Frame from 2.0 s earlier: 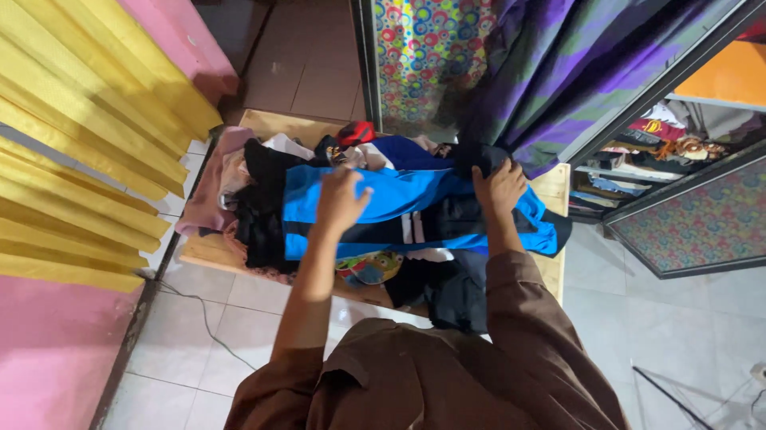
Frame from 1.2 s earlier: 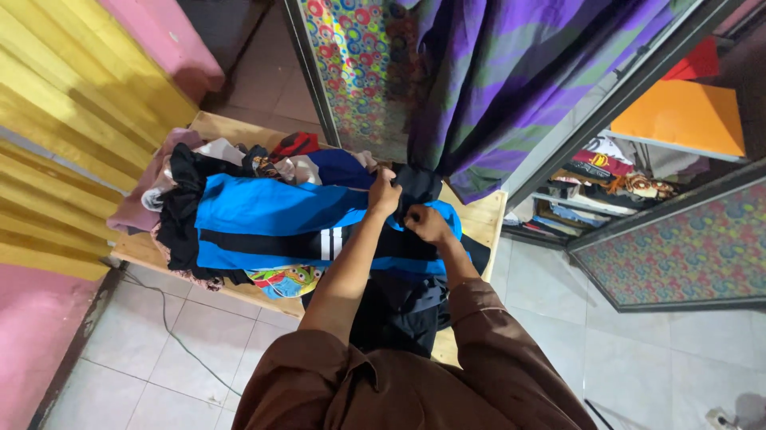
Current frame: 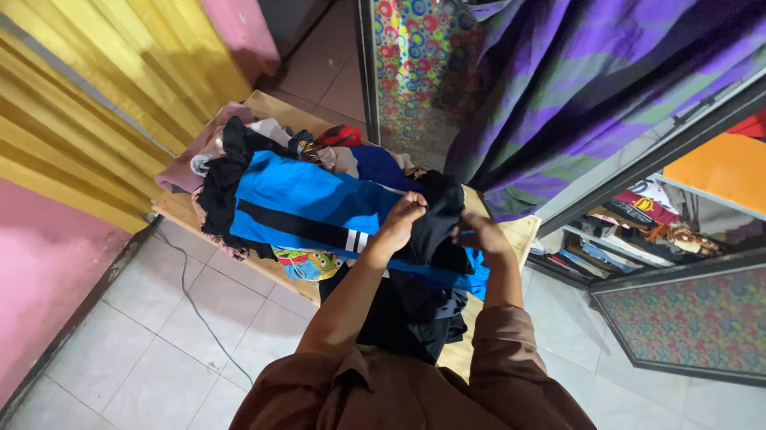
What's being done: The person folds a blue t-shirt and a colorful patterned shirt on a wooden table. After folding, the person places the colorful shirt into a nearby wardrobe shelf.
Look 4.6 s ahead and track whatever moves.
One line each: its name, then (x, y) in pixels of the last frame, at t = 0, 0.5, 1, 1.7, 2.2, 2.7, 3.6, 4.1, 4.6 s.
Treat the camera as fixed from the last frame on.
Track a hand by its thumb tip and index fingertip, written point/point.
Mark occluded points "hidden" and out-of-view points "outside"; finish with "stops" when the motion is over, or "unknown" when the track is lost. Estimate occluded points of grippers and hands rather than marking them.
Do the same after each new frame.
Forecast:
blue t-shirt with black sleeves: (359, 221) (345, 230) (341, 222) (351, 216) (323, 204) (335, 210) (345, 211) (348, 223) (355, 225)
left hand: (424, 209)/(424, 204) (391, 229)/(389, 224) (270, 211)/(257, 191) (264, 160)/(255, 155) (254, 208)/(243, 171) (245, 164)/(258, 168) (267, 182)/(263, 164) (300, 190)/(291, 175) (406, 251)/(411, 227)
right hand: (455, 218)/(448, 239) (456, 188)/(469, 193) (479, 176)/(490, 182) (293, 216)/(297, 184) (282, 207)/(288, 193) (258, 192)/(258, 181) (271, 203)/(276, 174) (311, 203)/(324, 182) (431, 245)/(450, 237)

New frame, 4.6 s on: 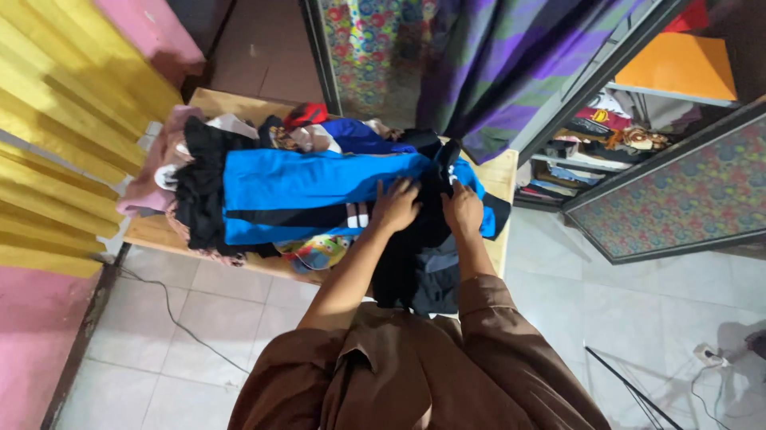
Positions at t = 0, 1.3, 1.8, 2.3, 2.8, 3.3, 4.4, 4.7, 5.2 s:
left hand: (421, 206)/(418, 182) (436, 206)/(423, 206) (397, 198)/(384, 189) (401, 210)/(379, 198) (419, 250)/(420, 240) (391, 230)/(380, 221) (288, 174)/(272, 156) (280, 173)/(264, 159) (317, 188)/(289, 167)
right hand: (442, 194)/(459, 182) (470, 174)/(476, 162) (473, 184)/(467, 179) (483, 187)/(477, 177) (500, 198)/(498, 187) (423, 257)/(432, 218) (465, 164)/(473, 162) (462, 163)/(472, 163) (404, 190)/(422, 162)

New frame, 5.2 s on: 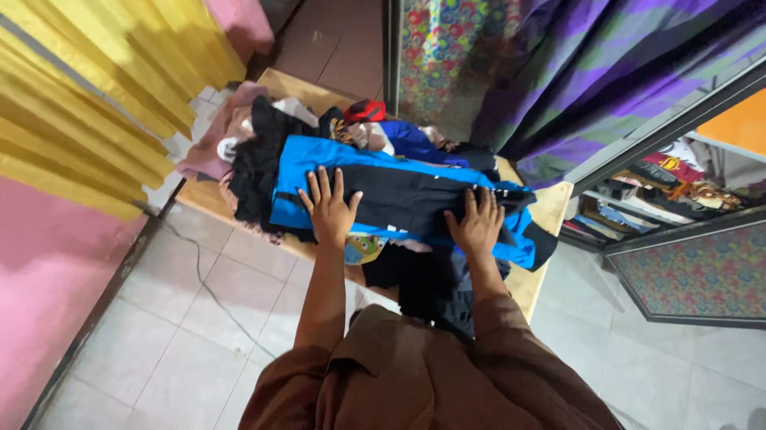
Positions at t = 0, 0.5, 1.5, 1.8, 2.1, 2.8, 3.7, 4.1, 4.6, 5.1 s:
blue t-shirt with black sleeves: (407, 201) (399, 195) (411, 207) (407, 207) (421, 205) (434, 211) stops
left hand: (361, 193)/(338, 168) (313, 184)/(266, 165) (321, 201)/(308, 166) (315, 170)/(309, 164) (349, 172)/(366, 168) (377, 196)/(360, 164) (379, 194)/(368, 164) (385, 214)/(379, 183) (384, 209)/(381, 179) (369, 162)/(356, 140)
right hand: (446, 211)/(470, 187) (363, 207)/(368, 189) (363, 185)/(360, 185) (361, 184)/(360, 186) (406, 180)/(387, 180) (397, 204)/(419, 187) (380, 234)/(402, 210) (389, 224)/(416, 215) (399, 229)/(409, 233) (404, 252)/(418, 251)

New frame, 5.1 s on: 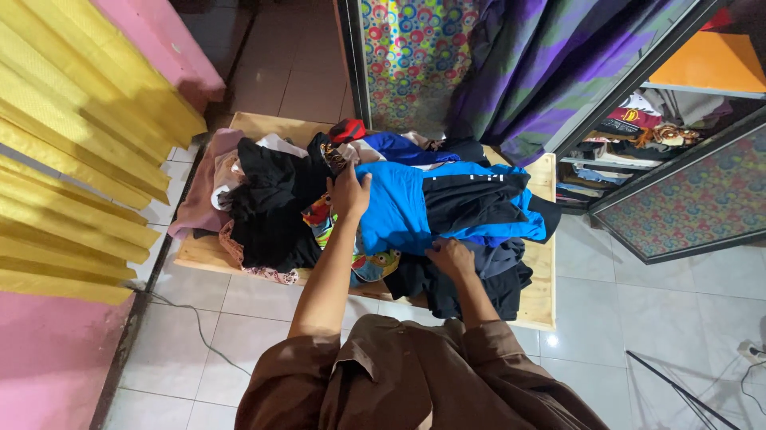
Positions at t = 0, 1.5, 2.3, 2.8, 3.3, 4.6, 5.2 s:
blue t-shirt with black sleeves: (445, 205) (442, 204) (442, 203) (462, 199) (455, 203) (466, 202) (462, 202)
left hand: (372, 173)/(354, 155) (375, 213)/(370, 207) (389, 189)/(383, 173) (451, 193)/(439, 169) (420, 180)/(400, 164) (448, 206)/(431, 183) (430, 203)/(417, 207)
right hand: (425, 251)/(437, 246) (390, 208)/(415, 183) (402, 191)/(405, 181) (478, 188)/(476, 181) (488, 192)/(488, 190) (473, 202)/(489, 176) (473, 214)/(487, 184)

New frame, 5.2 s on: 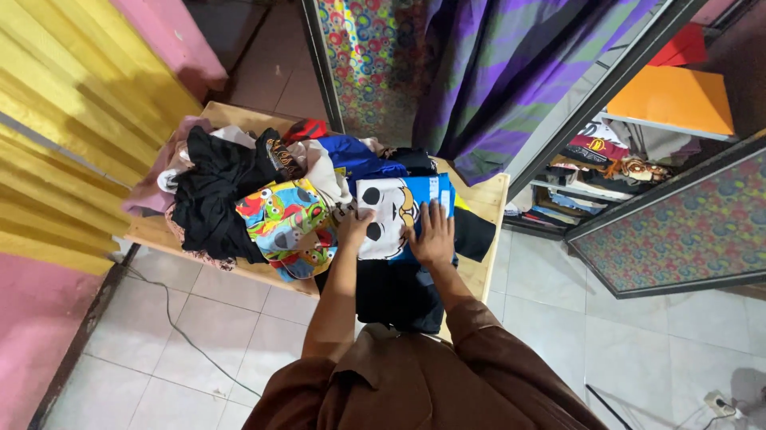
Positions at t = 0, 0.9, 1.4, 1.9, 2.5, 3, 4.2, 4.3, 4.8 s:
blue t-shirt with black sleeves: (405, 215) (410, 219) (415, 217) (424, 227) (322, 227) (173, 136) (175, 169) (186, 166) (204, 168)
left hand: (376, 212)/(367, 214) (382, 222)/(381, 208) (386, 219)/(393, 199) (375, 219)/(382, 191) (277, 227)/(283, 201) (125, 172)/(113, 151) (196, 202)/(185, 180) (197, 200)/(183, 176) (187, 167)/(176, 164)
right hand: (407, 228)/(425, 200) (420, 221)/(443, 197) (459, 206)/(445, 201) (452, 208)/(429, 196) (375, 226)/(364, 223) (223, 132)/(218, 106) (204, 179)/(209, 158) (230, 163)/(243, 149) (224, 181)/(237, 156)

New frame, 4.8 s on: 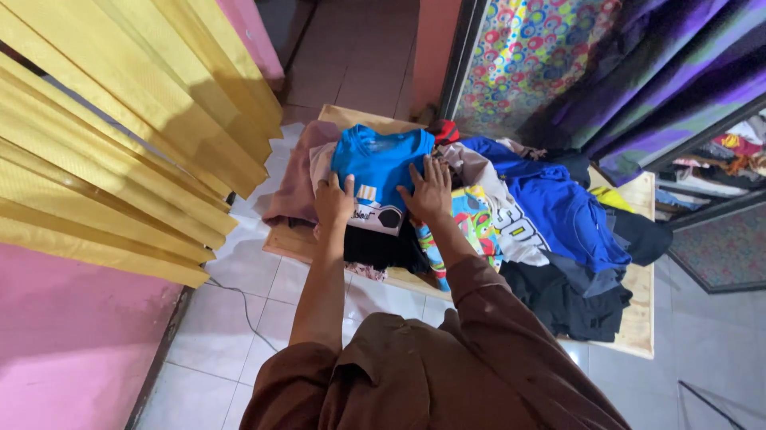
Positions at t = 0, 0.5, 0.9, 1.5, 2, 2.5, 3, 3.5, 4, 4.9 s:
colorful cartoon-patterned shirt: (467, 233) (480, 233) (530, 224) (627, 252) (653, 262) (688, 261) outside (618, 264) outside (740, 260)
left hand: (353, 176)/(335, 172) (452, 206)/(447, 191) (490, 200)/(480, 190) (564, 265)/(552, 253) (534, 236)/(528, 228) (545, 229)/(564, 222) (569, 218)/(545, 206) (490, 239)/(472, 229) (526, 213)/(518, 204) (527, 218)/(517, 203)
right hand: (398, 189)/(411, 163) (481, 214)/(506, 205) (508, 222)/(516, 223) (610, 225)/(594, 225) (619, 240)/(611, 241) (635, 229)/(636, 230) (699, 224)/(693, 227) (620, 244)/(626, 245) outside (557, 321)/(536, 257)

